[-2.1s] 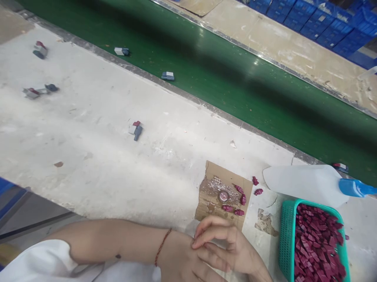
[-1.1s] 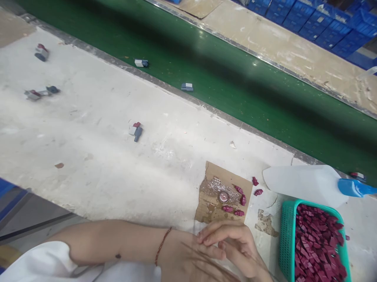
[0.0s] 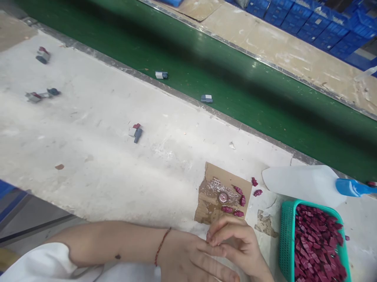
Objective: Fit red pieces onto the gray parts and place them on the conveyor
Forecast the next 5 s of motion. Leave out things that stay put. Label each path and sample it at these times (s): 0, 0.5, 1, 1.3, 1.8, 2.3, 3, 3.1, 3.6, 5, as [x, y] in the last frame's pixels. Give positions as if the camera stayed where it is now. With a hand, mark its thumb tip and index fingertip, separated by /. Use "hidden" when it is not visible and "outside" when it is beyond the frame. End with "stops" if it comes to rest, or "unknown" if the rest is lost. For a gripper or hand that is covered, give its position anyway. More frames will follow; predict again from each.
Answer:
gray and blue plastic part: [207, 99] [207, 99] [207, 99] [207, 99] [207, 99] [207, 99] [253, 136] [240, 141] [232, 142] [232, 142]
gray and blue plastic part: [161, 75] [161, 75] [161, 75] [161, 75] [161, 75] [161, 75] [161, 75] [161, 75] [241, 113] [212, 174]
right hand: [215, 249]/[207, 248] [219, 254]/[210, 250] [223, 256]/[215, 254] [228, 247]/[218, 244] [248, 224]/[240, 225] [265, 206]/[257, 207] [259, 207]/[248, 203] [259, 206]/[248, 204] [319, 230]/[309, 222] [233, 202]/[225, 198]

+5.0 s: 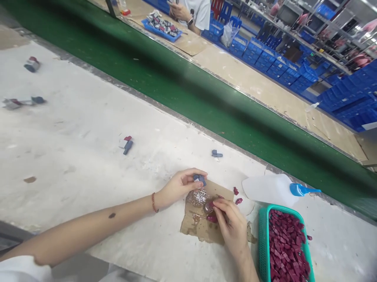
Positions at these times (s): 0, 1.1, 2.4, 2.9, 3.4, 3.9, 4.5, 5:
gray and blue plastic part: [200, 179] [202, 191] [202, 191] [202, 191] [202, 189] [202, 193] [203, 195] [202, 193]
small red plastic piece: [211, 204] [218, 206] [225, 206] [228, 203] stops
small red plastic piece: hidden hidden hidden hidden hidden hidden [248, 221] [205, 205]
left hand: [205, 186]/[207, 175] [204, 197]/[205, 194] [204, 196]/[205, 192] [204, 195]/[205, 191] [204, 194]/[205, 191] [203, 196]/[204, 193] stops
right hand: [216, 207]/[209, 205] [221, 205]/[219, 206] [228, 206]/[224, 205] [232, 203]/[227, 203] [235, 197]/[231, 198] [276, 230]/[270, 228] [250, 221]/[247, 218] [209, 203]/[207, 212]

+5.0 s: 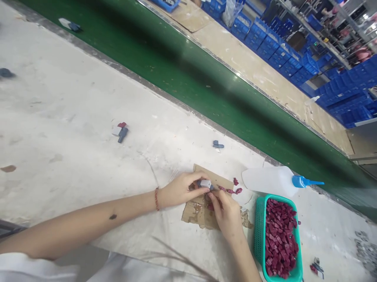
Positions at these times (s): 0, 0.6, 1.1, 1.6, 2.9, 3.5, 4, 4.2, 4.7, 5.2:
gray and blue plastic part: [218, 145] [218, 145] [218, 145] [218, 145] [218, 145] [223, 143] [206, 167] [203, 175] [206, 182] [206, 192]
gray and blue plastic part: [206, 184] [205, 181] [209, 186] [209, 189] [219, 115] [237, 124] stops
small red plastic piece: [209, 196] [216, 192] [216, 186] [215, 187] [225, 112] [242, 124] stops
small red plastic piece: hidden hidden hidden hidden hidden [277, 219] [213, 199] [212, 198] [215, 197] [222, 200]
left hand: [208, 188]/[210, 185] [208, 186]/[214, 182] [210, 192]/[213, 189] [208, 195]/[211, 192] [210, 117]/[214, 112] [226, 148]/[227, 148] [214, 171]/[209, 164] [210, 178]/[207, 169] [212, 189]/[210, 178] [214, 197]/[211, 194]
right hand: [212, 193]/[209, 201] [220, 189]/[220, 200] [221, 184]/[219, 195] [215, 185]/[213, 197] [267, 211]/[260, 206] [282, 216]/[274, 213] [213, 195]/[212, 206] [215, 195]/[213, 204] [217, 196]/[216, 205] [226, 198]/[224, 199]

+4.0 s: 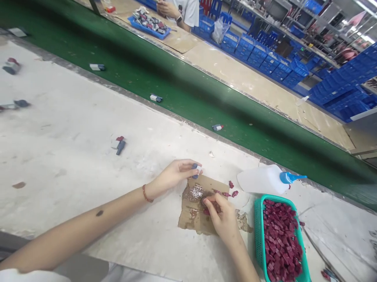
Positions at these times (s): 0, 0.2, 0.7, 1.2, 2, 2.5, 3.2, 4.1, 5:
gray and blue plastic part: [197, 170] [194, 178] [197, 184] [196, 191] [198, 200] [200, 200] [198, 117] hidden [227, 131]
gray and blue plastic part: [156, 98] [156, 98] [156, 98] [156, 98] [156, 98] [156, 98] [156, 98] [223, 129] [198, 142]
gray and blue plastic part: [97, 67] [97, 67] [97, 67] [97, 67] [97, 67] [97, 67] [97, 67] [97, 67] [191, 111]
small red plastic piece: [206, 201] [206, 200] [208, 199] [213, 200] [206, 206] [206, 207] [199, 115] hidden [226, 130]
left hand: [204, 173]/[201, 168] [201, 180]/[200, 173] [203, 191]/[203, 181] [204, 197]/[203, 196] [204, 208]/[198, 205] [203, 209]/[199, 206] [192, 117]/[194, 114] [215, 132]/[218, 129] [189, 114]/[194, 112]
right hand: [207, 198]/[206, 209] [208, 198]/[207, 207] [210, 198]/[210, 208] [217, 199]/[217, 201] [210, 206]/[208, 208] [207, 206]/[204, 210] [272, 225]/[265, 221] [269, 225]/[263, 221] [213, 201]/[209, 203]

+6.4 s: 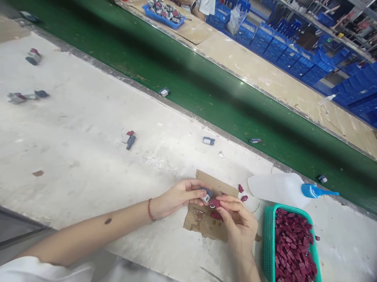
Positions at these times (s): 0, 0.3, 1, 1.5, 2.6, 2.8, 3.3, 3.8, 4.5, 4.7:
gray and blue plastic part: [207, 197] [205, 198] [208, 204] [232, 182] [246, 129] stops
gray and blue plastic part: [164, 92] [164, 92] [164, 92] [164, 92] [216, 134] [220, 169] [201, 195] [196, 188] [203, 207] [202, 208]
small red plastic piece: [214, 203] [210, 203] [214, 206] [234, 183] [250, 132] stops
small red plastic piece: hidden hidden hidden hidden [296, 237] [276, 240] [214, 211] [209, 207] [217, 210] [214, 210]
left hand: [208, 193]/[210, 190] [209, 194]/[210, 193] [212, 205]/[213, 204] [214, 180]/[213, 173] [211, 131]/[212, 127] [214, 161]/[212, 152] [206, 189]/[207, 176] [204, 191]/[207, 177] [208, 211]/[210, 212] [209, 213]/[207, 212]
right hand: [219, 205]/[217, 205] [216, 206]/[213, 208] [217, 210]/[208, 212] [279, 220]/[271, 216] [287, 232]/[280, 220] [268, 227]/[262, 222] [216, 204]/[215, 210] [215, 205]/[213, 214] [224, 206]/[220, 209] [220, 207]/[215, 210]

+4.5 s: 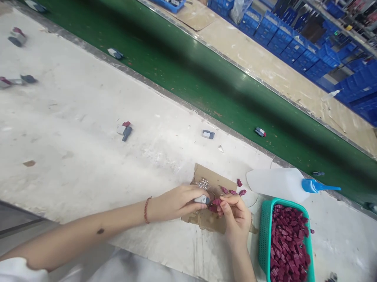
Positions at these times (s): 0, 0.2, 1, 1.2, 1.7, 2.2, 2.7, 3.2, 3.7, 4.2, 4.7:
gray and blue plastic part: [208, 135] [208, 135] [208, 135] [208, 135] [208, 135] [208, 135] [209, 146] [206, 179] [200, 180] [202, 193] [202, 204]
gray and blue plastic part: [202, 200] [201, 201] [204, 216] [207, 221] [223, 180] [229, 114] [244, 122] stops
small red plastic piece: [216, 203] [213, 203] [211, 218] [213, 224] [234, 182] [232, 109] [244, 117] stops
small red plastic piece: hidden hidden hidden hidden hidden [280, 234] [250, 218] [214, 199] [211, 201] [218, 202] [211, 204]
left hand: [206, 205]/[209, 205] [208, 207]/[206, 205] [207, 224]/[200, 214] [206, 225]/[200, 218] [211, 174]/[212, 171] [219, 131]/[220, 117] [212, 146]/[213, 147] [209, 186]/[210, 173] [207, 189]/[208, 173] [210, 196]/[204, 204] [208, 212]/[198, 212]
right hand: [224, 200]/[219, 203] [219, 200]/[214, 204] [208, 213]/[205, 216] [206, 215]/[202, 220] [276, 231]/[273, 229] [287, 235]/[282, 228] [257, 217]/[247, 212] [218, 198]/[213, 197] [214, 200]/[210, 207] [222, 201]/[219, 202] [215, 205]/[211, 211]

